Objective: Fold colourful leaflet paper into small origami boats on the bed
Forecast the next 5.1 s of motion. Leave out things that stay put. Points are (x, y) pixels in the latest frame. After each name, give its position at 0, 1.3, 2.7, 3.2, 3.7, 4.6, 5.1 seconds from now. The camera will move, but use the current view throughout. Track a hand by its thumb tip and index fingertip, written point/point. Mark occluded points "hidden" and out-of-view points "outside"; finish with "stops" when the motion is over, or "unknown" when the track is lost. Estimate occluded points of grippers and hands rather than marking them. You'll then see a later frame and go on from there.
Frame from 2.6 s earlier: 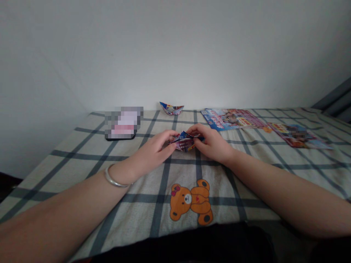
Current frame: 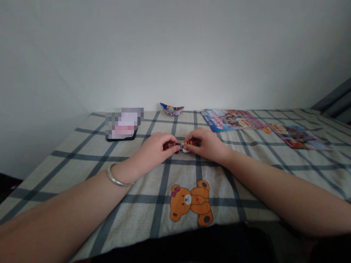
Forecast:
colourful origami paper boat: (182, 147) (181, 150) (180, 150) (180, 151) (182, 150) (181, 156) (180, 157)
left hand: (181, 147)/(177, 147) (181, 151)/(176, 146) (169, 150)/(167, 146) (161, 146)/(165, 147) (167, 141)/(170, 141) (171, 154)/(176, 156) (172, 153)/(176, 157)
right hand: (184, 147)/(186, 146) (183, 149)/(186, 151) (192, 151)/(191, 148) (196, 146)/(191, 147) (195, 135)/(189, 139) (189, 153)/(182, 154) (185, 156)/(181, 156)

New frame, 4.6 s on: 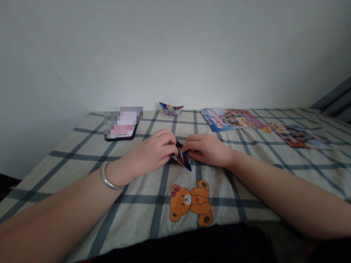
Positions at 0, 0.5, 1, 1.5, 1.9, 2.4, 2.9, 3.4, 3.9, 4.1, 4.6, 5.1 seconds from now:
colourful origami paper boat: (181, 156) (179, 156) (178, 155) (176, 137) (162, 128) (163, 126) (157, 119) (158, 114) (161, 109) (161, 110) stops
left hand: (170, 153)/(176, 156) (171, 152)/(176, 156) (169, 152)/(175, 156) (167, 143)/(170, 142) (163, 137)/(160, 132) (166, 136)/(160, 133) (158, 128)/(153, 130) (163, 123)/(159, 121) (163, 116)/(158, 112) (162, 115)/(157, 111) (167, 117)/(161, 105) (170, 143)/(170, 140)
right hand: (189, 153)/(181, 154) (184, 156)/(180, 156) (185, 155)/(181, 156) (189, 145)/(182, 141) (189, 145)/(181, 138) (189, 146)/(181, 139) (189, 146)/(181, 140) (188, 146)/(182, 143) (187, 146)/(182, 145) (187, 146)/(182, 145) (188, 147)/(182, 145) (200, 136)/(199, 124)

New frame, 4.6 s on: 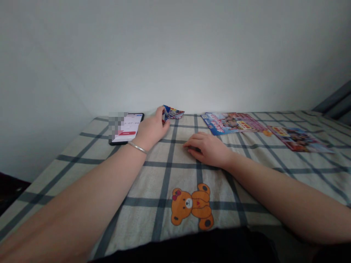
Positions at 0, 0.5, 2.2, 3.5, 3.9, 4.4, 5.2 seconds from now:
blue leaflet with red-orange reverse: (228, 123) (228, 123) (199, 132) (180, 155) (181, 155) (179, 159) (189, 166)
left hand: (169, 121)/(163, 109) (172, 147)/(172, 143) (175, 146)/(178, 135) (174, 144)/(172, 133) (174, 146)/(173, 135) (172, 144)/(174, 139) (175, 144)/(176, 145)
right hand: (189, 150)/(184, 148) (201, 140)/(200, 128) (195, 151)/(189, 149) (194, 172)/(186, 175) (190, 167)/(190, 169) (189, 159)/(194, 162) (191, 154)/(196, 154)

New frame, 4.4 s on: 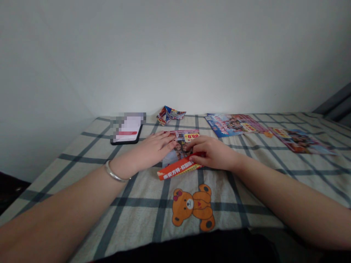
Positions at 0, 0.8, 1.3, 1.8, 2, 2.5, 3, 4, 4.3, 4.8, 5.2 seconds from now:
blue leaflet with red-orange reverse: (180, 159) (190, 167) (191, 169) stops
left hand: (173, 145)/(175, 139) (176, 145)/(177, 145) (182, 160)/(186, 148) (181, 157)/(179, 140) (181, 158)/(179, 138) (184, 156)/(178, 139) (181, 153)/(179, 142) (181, 150)/(176, 143) (181, 150)/(173, 142) (181, 149)/(175, 142) (179, 147)/(177, 144)
right hand: (190, 159)/(195, 163) (192, 155)/(196, 155) (193, 152)/(197, 153) (194, 150)/(197, 151) (193, 150)/(196, 150) stops

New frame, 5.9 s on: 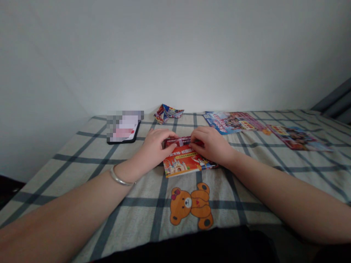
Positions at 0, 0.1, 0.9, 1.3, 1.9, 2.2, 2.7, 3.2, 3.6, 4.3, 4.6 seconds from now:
blue leaflet with red-orange reverse: (191, 169) (191, 169) (191, 165) (189, 166) (186, 162) (188, 163) (185, 159) (186, 159) (186, 160) (185, 157) (184, 156)
left hand: (175, 144)/(178, 139) (173, 143)/(178, 137) (177, 146)/(178, 136) (175, 143)/(177, 136) (173, 139)/(174, 135) (175, 140)/(175, 136) (171, 137)/(175, 133) (172, 136)/(174, 131) (172, 137)/(175, 133) (171, 136)/(173, 130) (169, 135)/(172, 128)
right hand: (191, 144)/(192, 145) (191, 144)/(193, 144) (194, 140)/(194, 140) (194, 139)/(194, 139) (196, 136)/(195, 131) (197, 134)/(195, 132) (195, 134)/(195, 129) (195, 134)/(194, 130) (195, 134)/(194, 131) (197, 133)/(196, 129) (197, 134)/(195, 128)

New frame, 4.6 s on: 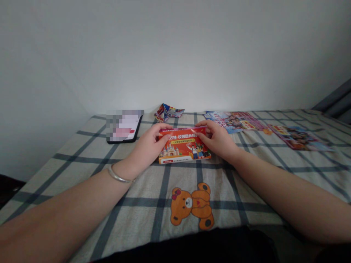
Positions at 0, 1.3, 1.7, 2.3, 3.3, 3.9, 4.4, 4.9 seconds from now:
left hand: (170, 135)/(172, 128) (168, 133)/(172, 129) (168, 133)/(172, 130) (167, 132)/(171, 128) (168, 132)/(170, 129) (169, 133)/(169, 129) (167, 138)/(169, 136) (166, 138)/(168, 136)

